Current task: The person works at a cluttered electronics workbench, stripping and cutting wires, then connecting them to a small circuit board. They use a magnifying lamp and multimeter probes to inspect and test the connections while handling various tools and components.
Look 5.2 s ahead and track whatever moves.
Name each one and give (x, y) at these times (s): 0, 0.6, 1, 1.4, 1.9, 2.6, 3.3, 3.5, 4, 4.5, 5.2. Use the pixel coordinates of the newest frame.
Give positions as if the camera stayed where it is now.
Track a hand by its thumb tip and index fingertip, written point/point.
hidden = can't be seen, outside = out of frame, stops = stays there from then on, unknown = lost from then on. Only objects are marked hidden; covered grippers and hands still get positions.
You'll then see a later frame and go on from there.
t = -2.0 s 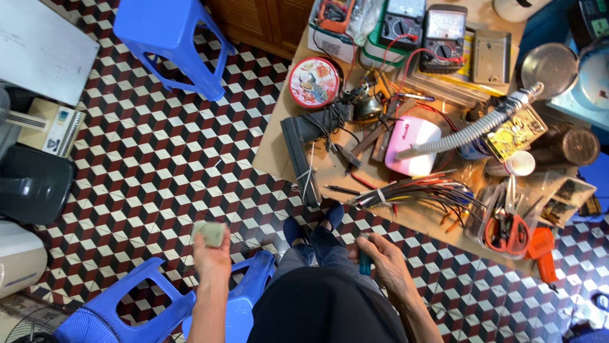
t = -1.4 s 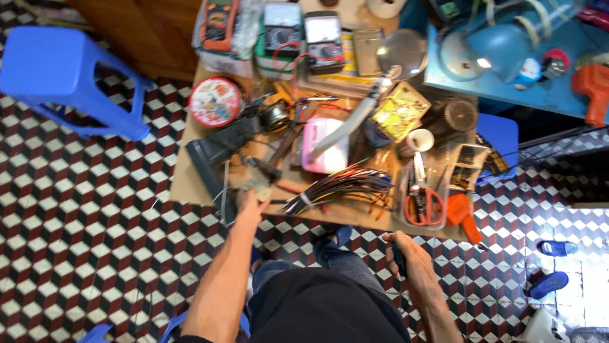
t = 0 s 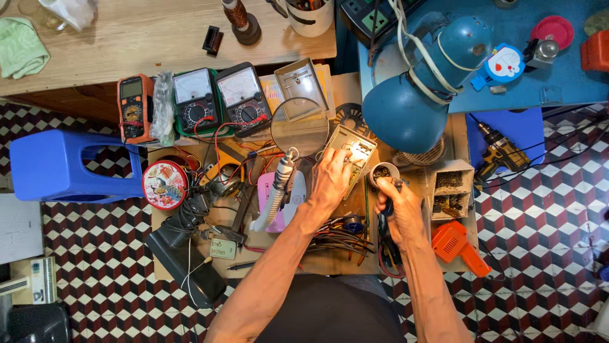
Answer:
blue lighter: (390, 200) (380, 182) (377, 181) (372, 178) (371, 178) (373, 176) (374, 174) (377, 176) (362, 171) (360, 171) (352, 163)
right hand: (383, 183)/(382, 185) (371, 162)/(370, 163) (367, 160)/(365, 161) (362, 155)/(360, 157) (360, 156)/(358, 158) (359, 155)/(358, 158) (368, 151)/(362, 155) (380, 157)/(367, 162) (363, 155)/(355, 160) (367, 160)/(359, 168) (358, 150)/(362, 166)

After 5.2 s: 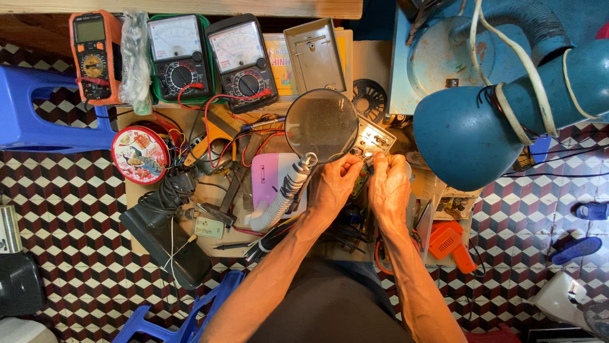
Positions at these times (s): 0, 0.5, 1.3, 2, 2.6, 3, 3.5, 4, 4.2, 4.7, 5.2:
blue lighter: (370, 166) (371, 166) hidden hidden (402, 169) (416, 177) hidden hidden hidden (399, 161) (396, 160)
left hand: (360, 164)/(359, 166) (360, 164)/(358, 166) (359, 163)/(358, 167) (359, 163)/(357, 169) (360, 162)/(358, 165) (360, 165)/(358, 164) (373, 165)/(367, 153) (370, 163)/(367, 157) stops
right hand: (380, 152)/(380, 170) (383, 152)/(382, 167) (382, 148)/(382, 164) (388, 148)/(385, 164) (413, 152)/(400, 161) (402, 170)/(405, 167) (400, 163)/(398, 162) (398, 162)/(395, 160) (397, 161)/(394, 157) (383, 154)/(384, 155) (379, 156)/(382, 153)

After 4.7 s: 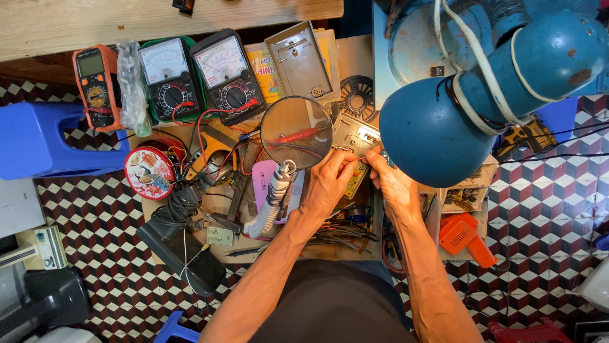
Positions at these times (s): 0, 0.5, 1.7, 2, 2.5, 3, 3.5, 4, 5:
blue lighter: (386, 158) (384, 158) (390, 206) (388, 203) (393, 208) (389, 203) (376, 182) (368, 166) (388, 196)
right hand: (369, 152)/(371, 153) (366, 155)/(370, 151) (389, 181)/(382, 178) (387, 183)/(378, 179) (393, 189)/(383, 189) (389, 187)/(377, 185) (381, 165)/(366, 175) (371, 153)/(363, 169) (384, 179)/(380, 178)

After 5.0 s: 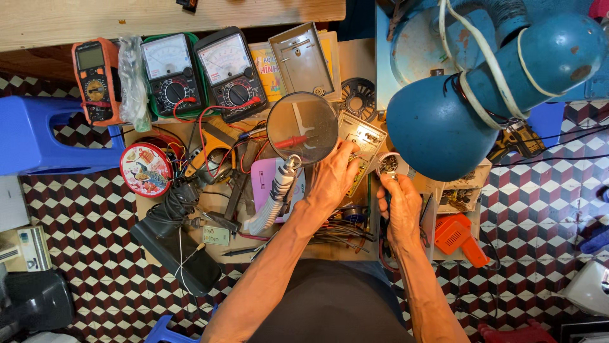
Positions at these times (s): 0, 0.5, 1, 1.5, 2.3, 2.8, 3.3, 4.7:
blue lighter: (389, 193) (389, 195) (391, 195) (392, 197) (399, 191) (399, 192) (399, 194) (403, 197)
left hand: (356, 160)/(354, 150) (360, 159)/(360, 151) (359, 160)/(357, 155) (364, 161)/(361, 148) (366, 162)/(362, 149) (369, 164)/(361, 158) (366, 157)/(364, 152) (367, 158)/(366, 155)
right hand: (385, 177)/(381, 176) (385, 180)/(380, 182) (388, 181)/(382, 184) (388, 182)/(382, 185) (381, 183)/(384, 191) (382, 185)/(384, 193) (383, 188)/(384, 196) (387, 190)/(387, 195)

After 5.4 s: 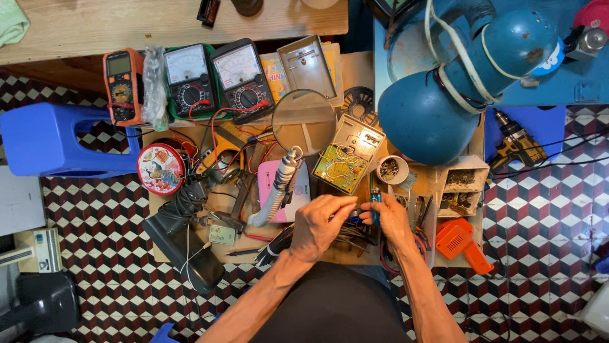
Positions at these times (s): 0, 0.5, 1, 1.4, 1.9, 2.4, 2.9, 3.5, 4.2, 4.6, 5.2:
small pale green labelled box: (222, 234) (222, 234) (222, 234) (222, 234) (222, 234) (222, 234) (218, 236) (169, 295) (151, 224) (153, 168) (155, 168)
blue lighter: (376, 205) (379, 218) (471, 161) (496, 77) hidden hidden hidden hidden hidden hidden hidden
left hand: (351, 205)/(350, 198) (333, 240)/(335, 235) (338, 251)/(339, 243) (358, 250)/(356, 242) (288, 276)/(290, 273) (138, 305)/(125, 299) (131, 285)/(125, 273) (134, 319)/(138, 305) (112, 236)/(117, 227) (126, 171)/(124, 164) (157, 245)/(158, 234)
right hand: (376, 200)/(370, 195) (383, 216)/(376, 215) (468, 157)/(463, 158) (485, 111)/(476, 109) (377, 215)/(375, 221) (240, 297)/(240, 284) (202, 254)/(199, 230) (143, 334)/(138, 302) (234, 285)/(238, 264) (281, 292)/(294, 273) (304, 270)/(309, 248)

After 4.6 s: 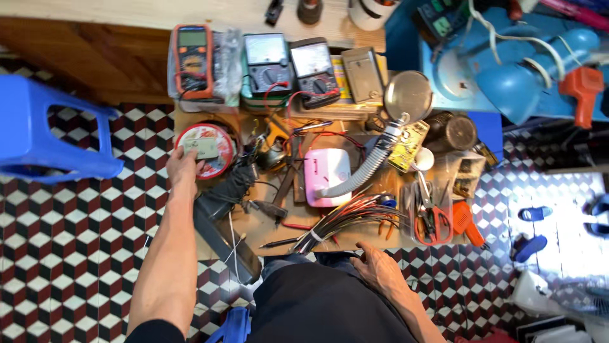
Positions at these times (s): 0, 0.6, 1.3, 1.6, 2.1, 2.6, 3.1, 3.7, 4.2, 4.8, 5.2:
left hand: (196, 140)/(185, 135) (250, 209)/(242, 201) (428, 188)/(425, 181) (430, 157)/(427, 152) (417, 139)/(406, 133) (409, 143)/(395, 140) (427, 136)/(420, 129) (422, 136)/(418, 132) (412, 146)/(405, 137) (414, 141)/(406, 133) (415, 137)/(407, 133)
right hand: (353, 260)/(359, 244) (384, 231)/(383, 214) (426, 211)/(416, 206) (452, 163)/(442, 167) (440, 130)/(427, 133) (436, 127)/(424, 134) (427, 133)/(423, 139) (425, 135)/(423, 141) (424, 136)/(421, 142) (426, 134)/(424, 139) (426, 131)/(423, 136)

